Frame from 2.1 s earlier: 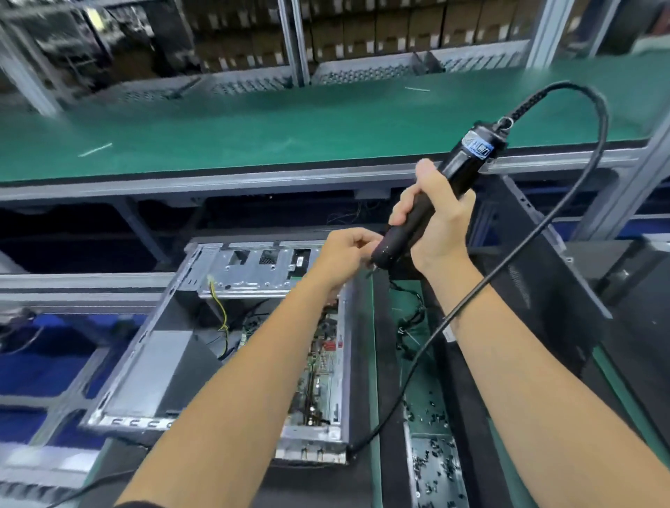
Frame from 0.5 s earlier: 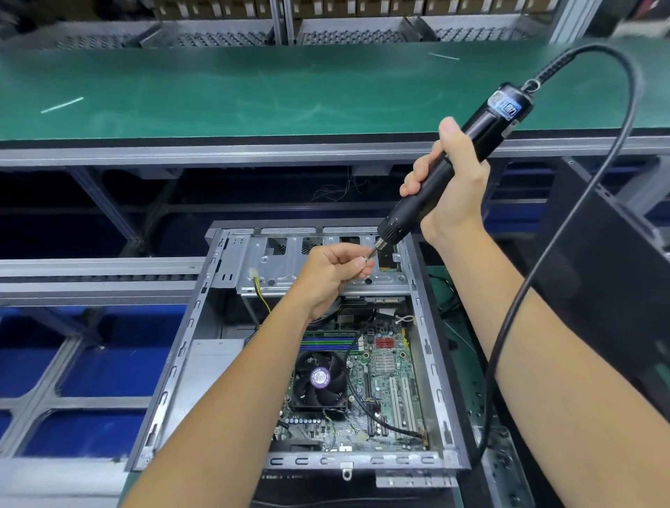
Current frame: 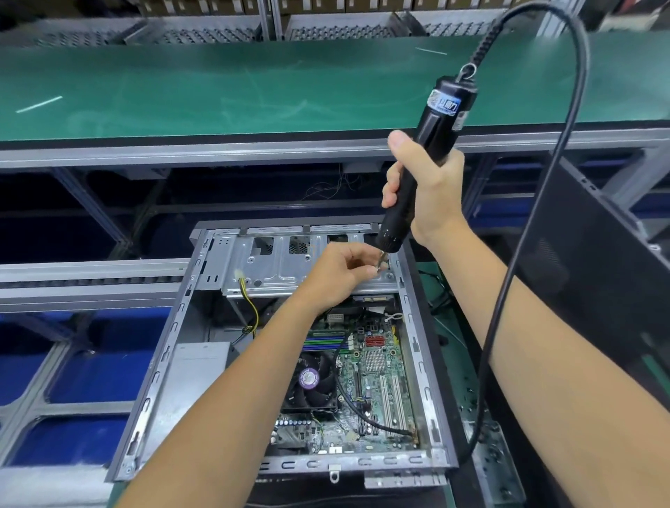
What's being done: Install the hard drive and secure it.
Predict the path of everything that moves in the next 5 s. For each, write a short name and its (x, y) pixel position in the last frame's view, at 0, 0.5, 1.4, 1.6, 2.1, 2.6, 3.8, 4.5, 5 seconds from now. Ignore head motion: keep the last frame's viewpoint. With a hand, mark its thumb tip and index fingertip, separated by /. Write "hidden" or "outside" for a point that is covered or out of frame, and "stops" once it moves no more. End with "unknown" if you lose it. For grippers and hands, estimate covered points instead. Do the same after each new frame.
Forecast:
black corded electric screwdriver: (427, 164) (406, 182) (405, 182) (420, 180) (409, 184) (411, 188) (447, 182) (519, 207) (606, 306)
left hand: (374, 268)/(386, 258) (377, 270)/(381, 268) (382, 265)/(386, 265) (374, 263)/(383, 263) (383, 269)/(388, 267) (385, 269)/(389, 268) (331, 272)/(328, 267) (389, 267)/(401, 269) (479, 313)/(476, 318)
right hand: (387, 136)/(396, 158) (370, 164)/(386, 190) (371, 167)/(386, 192) (383, 164)/(397, 188) (373, 173)/(388, 198) (374, 178)/(388, 201) (413, 159)/(426, 182) (482, 179)/(493, 206) (577, 278)/(583, 297)

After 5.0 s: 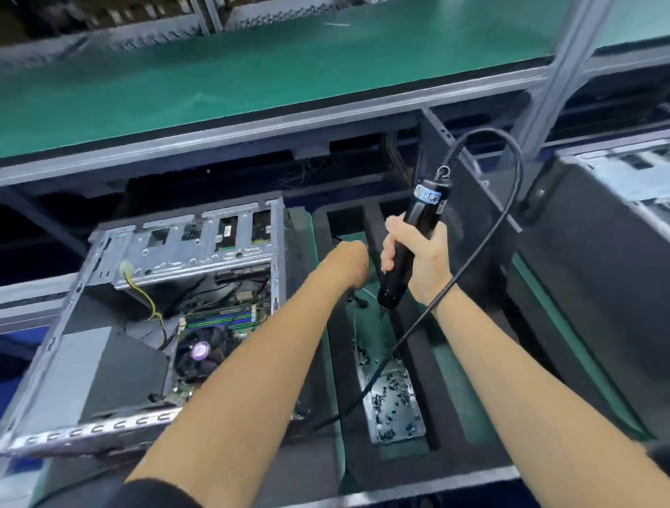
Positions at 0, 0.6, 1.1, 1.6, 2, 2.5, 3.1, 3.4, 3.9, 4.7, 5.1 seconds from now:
black corded electric screwdriver: (412, 241) (421, 282) (412, 280) (413, 270) (431, 183) (302, 119) (203, 130) (200, 133) (157, 140) (163, 161) (156, 164)
left hand: (357, 270)/(357, 275) (371, 334)/(375, 330) (383, 338)/(385, 337) (378, 295)/(385, 302) (366, 235)/(381, 234) (253, 221)/(258, 217) (193, 237)/(197, 228) (190, 239)/(196, 233) (201, 238)/(201, 237) (208, 251)/(212, 248) (208, 253)/(208, 252)
right hand: (385, 219)/(394, 236) (397, 268)/(406, 282) (388, 266)/(396, 283) (388, 251)/(397, 277) (398, 158)/(407, 182) (267, 73)/(280, 115) (167, 86)/(185, 124) (160, 96)/(184, 126) (116, 118)/(133, 138) (128, 147)/(146, 170) (122, 158)/(144, 179)

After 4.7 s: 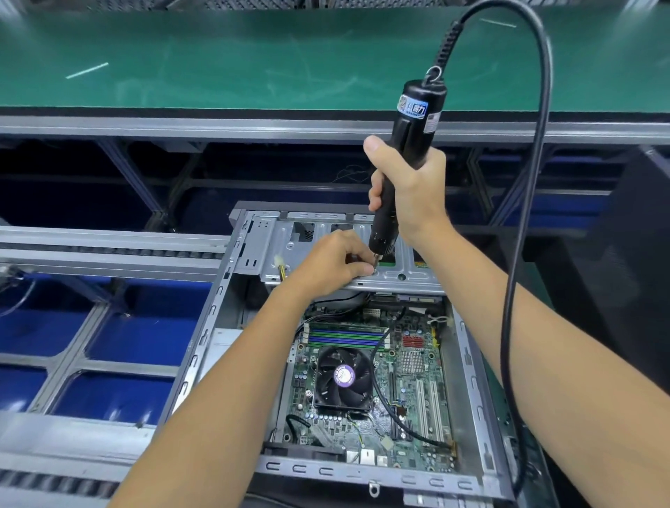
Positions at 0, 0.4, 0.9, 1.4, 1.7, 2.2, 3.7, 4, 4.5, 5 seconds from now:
black corded electric screwdriver: (405, 168) (397, 169) (393, 174) (392, 175) (413, 165) (424, 169) (386, 182) (389, 175) (380, 179) (423, 170)
right hand: (366, 143)/(382, 174) (358, 154)/(375, 183) (352, 164)/(370, 195) (351, 170)/(366, 193) (370, 147)/(385, 182) (383, 146)/(396, 182) (345, 178)/(359, 198) (349, 161)/(365, 191) (342, 176)/(362, 196) (382, 148)/(395, 180)

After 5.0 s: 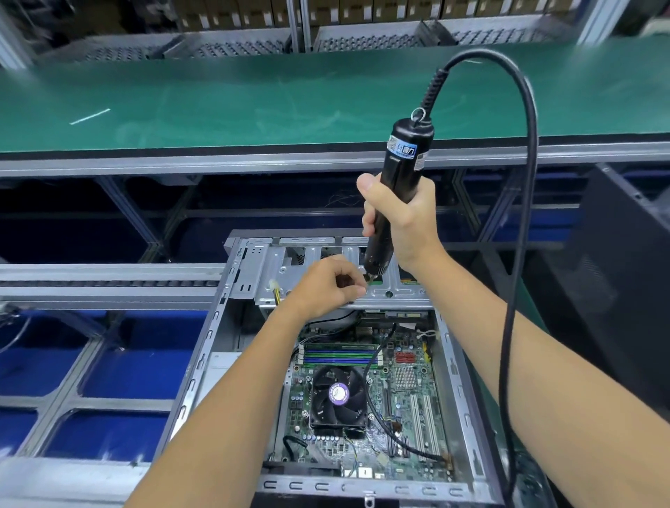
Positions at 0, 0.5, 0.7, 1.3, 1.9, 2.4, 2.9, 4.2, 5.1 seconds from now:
black corded electric screwdriver: (396, 196) (390, 199) (390, 201) (401, 201) (394, 202) (377, 199) (379, 204) (367, 206) (375, 201)
right hand: (359, 179)/(373, 206) (396, 152)/(368, 198) (411, 157)/(366, 187) (430, 144)/(379, 186) (430, 139)/(371, 189) (341, 181)/(356, 204) (345, 180)/(360, 208) (338, 183)/(350, 213) (391, 159)/(354, 191)

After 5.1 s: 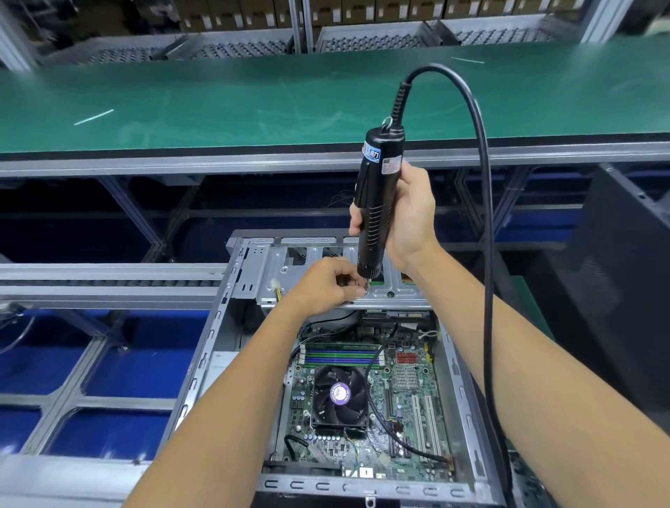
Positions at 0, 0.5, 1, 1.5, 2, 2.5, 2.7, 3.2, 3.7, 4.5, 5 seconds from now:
black corded electric screwdriver: (377, 201) (375, 200) (373, 201) (372, 199) (366, 204) (367, 204) (359, 206) (361, 207) (375, 210) (375, 199) (368, 201)
right hand: (392, 159)/(356, 191) (394, 151)/(353, 189) (387, 159)/(350, 190) (389, 151)/(351, 191) (332, 201)/(348, 218) (329, 199)/(345, 216) (323, 206)/(342, 222) (327, 213)/(346, 226) (336, 209)/(352, 229) (391, 158)/(350, 184) (379, 151)/(344, 190)

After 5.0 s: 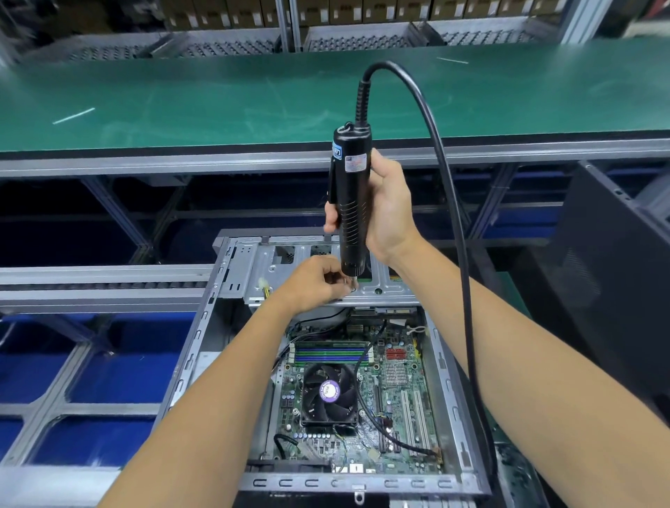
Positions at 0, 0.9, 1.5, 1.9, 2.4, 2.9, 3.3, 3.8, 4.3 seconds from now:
black corded electric screwdriver: (353, 198) (355, 198) (377, 193) (373, 201) (376, 195) (389, 186) (403, 182) (398, 186) (389, 194)
right hand: (363, 148)/(329, 187) (320, 197)/(340, 206) (340, 176)/(356, 200) (337, 186)/(353, 207) (340, 179)/(350, 206) (353, 162)/(368, 191) (406, 131)/(382, 175) (420, 141)/(378, 173) (402, 165)/(362, 187)

